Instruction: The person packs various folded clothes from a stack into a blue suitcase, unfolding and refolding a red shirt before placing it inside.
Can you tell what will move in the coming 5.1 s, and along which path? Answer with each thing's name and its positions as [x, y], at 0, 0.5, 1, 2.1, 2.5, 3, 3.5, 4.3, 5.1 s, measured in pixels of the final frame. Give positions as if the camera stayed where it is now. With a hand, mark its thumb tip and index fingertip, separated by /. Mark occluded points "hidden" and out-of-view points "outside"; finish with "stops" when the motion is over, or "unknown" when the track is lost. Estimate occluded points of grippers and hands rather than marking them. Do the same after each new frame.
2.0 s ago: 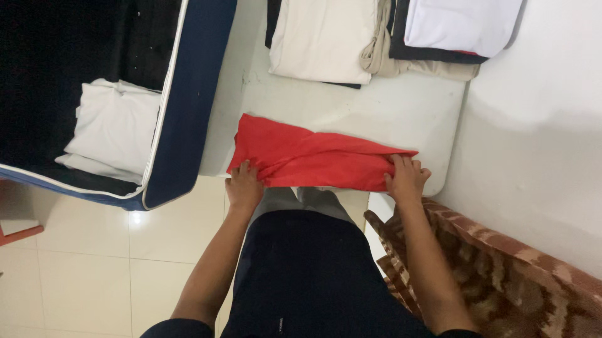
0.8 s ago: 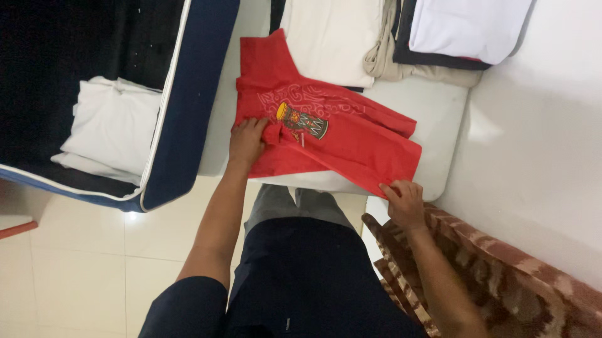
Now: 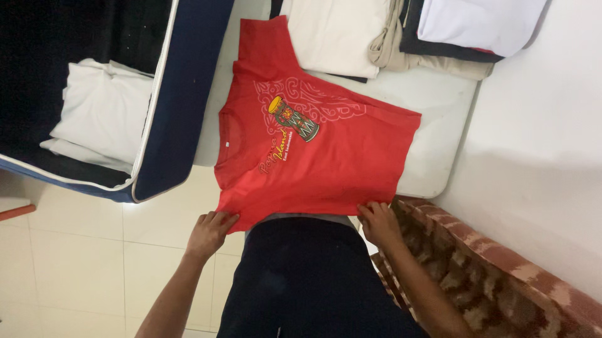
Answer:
red printed T-shirt: [310, 146] [314, 137] [310, 141] [303, 141] [303, 140] [303, 141] [304, 139] [305, 134] [306, 130]
left hand: [223, 230]/[236, 215] [289, 167]/[290, 153] [297, 161]/[283, 123] [294, 161]/[280, 124] [294, 160]/[279, 123] [293, 159]/[278, 123] [294, 159]/[279, 123] [316, 103]/[313, 100] [301, 74]/[297, 70]
right hand: [362, 219]/[359, 206] [345, 140]/[346, 126] [399, 139]/[411, 130] [400, 134]/[403, 143] [401, 137]/[400, 149] [403, 133]/[402, 139] [402, 133]/[413, 122] [417, 123]/[413, 120] [401, 111]/[409, 109]

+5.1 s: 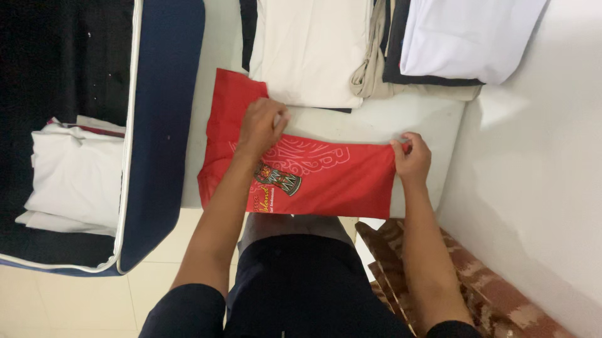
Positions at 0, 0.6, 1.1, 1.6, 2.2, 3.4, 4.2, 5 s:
red printed T-shirt: [295, 173] [293, 170] [296, 170] [296, 173] [293, 174] [298, 169] [299, 182] [299, 188]
left hand: [284, 117]/[280, 113] [267, 134]/[257, 104] [277, 170]/[267, 144] [274, 191]/[268, 165] [295, 187]/[286, 162] [240, 210]/[229, 197] [241, 235]/[240, 229] [226, 255]/[215, 247]
right hand: [395, 142]/[404, 138] [347, 168]/[361, 143] [339, 175]/[354, 153] [345, 186]/[355, 161] [298, 178]/[302, 153] [371, 220]/[381, 211] [367, 243]/[371, 236] [389, 254]/[395, 246]

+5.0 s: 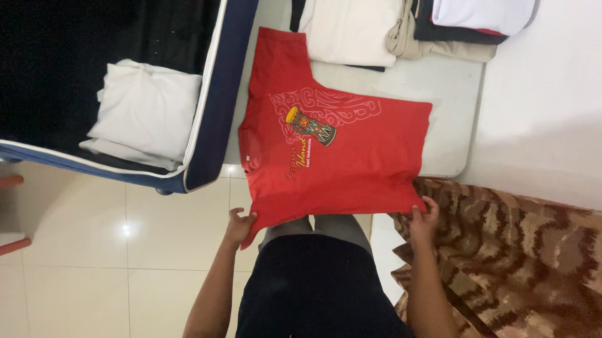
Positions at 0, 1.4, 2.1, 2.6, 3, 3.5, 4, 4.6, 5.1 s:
red printed T-shirt: [329, 146] [316, 147] [326, 133] [328, 125] [328, 128] [322, 132] [324, 112] stops
left hand: [255, 214]/[243, 210] [240, 221]/[242, 214] [245, 121]/[240, 120] [250, 95]/[246, 94] [252, 94]/[240, 86] [290, 148]/[274, 122] [289, 111]/[281, 91] [276, 105]/[281, 85] [289, 76]/[283, 64]
right hand: [414, 206]/[420, 199] [400, 212]/[400, 201] [416, 162]/[414, 161] [412, 150]/[414, 151] [412, 147]/[416, 148] [376, 147]/[388, 129] [381, 130]/[392, 110] [391, 135]/[404, 120] [396, 133]/[404, 122]

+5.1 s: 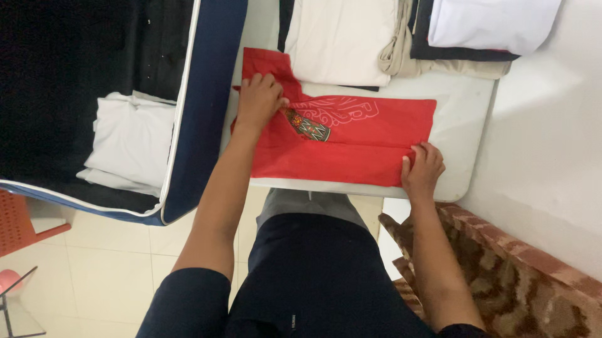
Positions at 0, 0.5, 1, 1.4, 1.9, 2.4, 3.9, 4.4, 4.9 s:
red printed T-shirt: [326, 136] [326, 139] [327, 140] [327, 145] [323, 157] [322, 156] [325, 149] [323, 138] [321, 152]
left hand: [286, 103]/[278, 91] [250, 170]/[233, 164] [242, 167]/[237, 167] [238, 173]/[234, 173] [238, 186]/[226, 179] [284, 176]/[269, 151] [275, 88]/[277, 65] [265, 70]/[264, 62] [252, 156]/[256, 143]
right hand: [404, 159]/[414, 147] [413, 174]/[425, 167] [426, 177]/[436, 166] [429, 184]/[439, 171] [410, 190]/[424, 178] [367, 168]/[377, 146] [410, 134]/[411, 122] [421, 116]/[419, 112] [419, 150]/[416, 146]

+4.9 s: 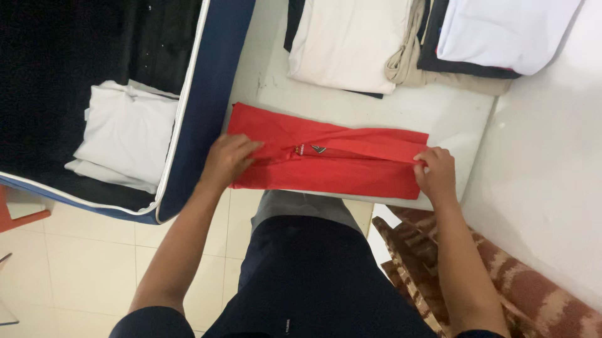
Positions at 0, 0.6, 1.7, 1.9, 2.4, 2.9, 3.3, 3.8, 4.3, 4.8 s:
red printed T-shirt: [325, 157] [327, 165] [330, 169] [331, 168] [329, 167] [325, 163] [330, 140] [330, 128] [330, 134] [329, 135]
left hand: [253, 156]/[259, 144] [258, 190]/[259, 188] [289, 156]/[279, 130] [289, 155]/[279, 129] [290, 154]/[279, 128] [295, 157]/[288, 130] [301, 132]/[297, 104] [280, 129]/[265, 102] [272, 175]/[255, 149] [271, 179]/[255, 150]
right hand: [420, 162]/[418, 158] [417, 173]/[413, 168] [387, 170]/[389, 168] [389, 173]/[392, 171] [387, 189]/[390, 187] [363, 171]/[367, 150] [382, 148]/[395, 123] [415, 159]/[433, 147] [432, 152]/[432, 155] [422, 178]/[422, 173]

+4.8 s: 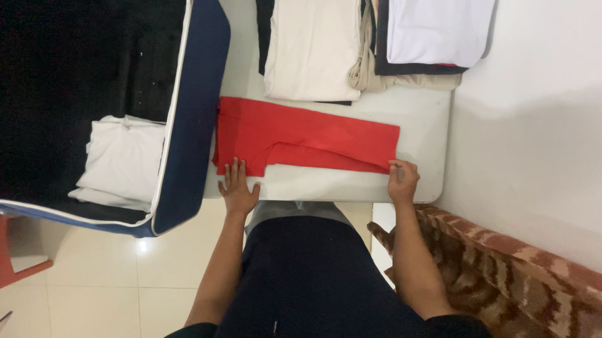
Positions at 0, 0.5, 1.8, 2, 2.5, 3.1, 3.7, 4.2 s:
left hand: [258, 186]/[241, 161] [260, 171]/[248, 152] [288, 143]/[282, 120] [276, 144]/[265, 120] [270, 149]/[248, 130] [277, 155]/[255, 134] [268, 137]/[261, 113] [313, 153]/[317, 131]
right hand: [393, 166]/[392, 162] [365, 151]/[368, 138] [325, 152]/[328, 130] [339, 153]/[344, 127] [347, 157]/[353, 133] [386, 146]/[403, 126] [348, 146]/[360, 122] [390, 152]/[410, 146]

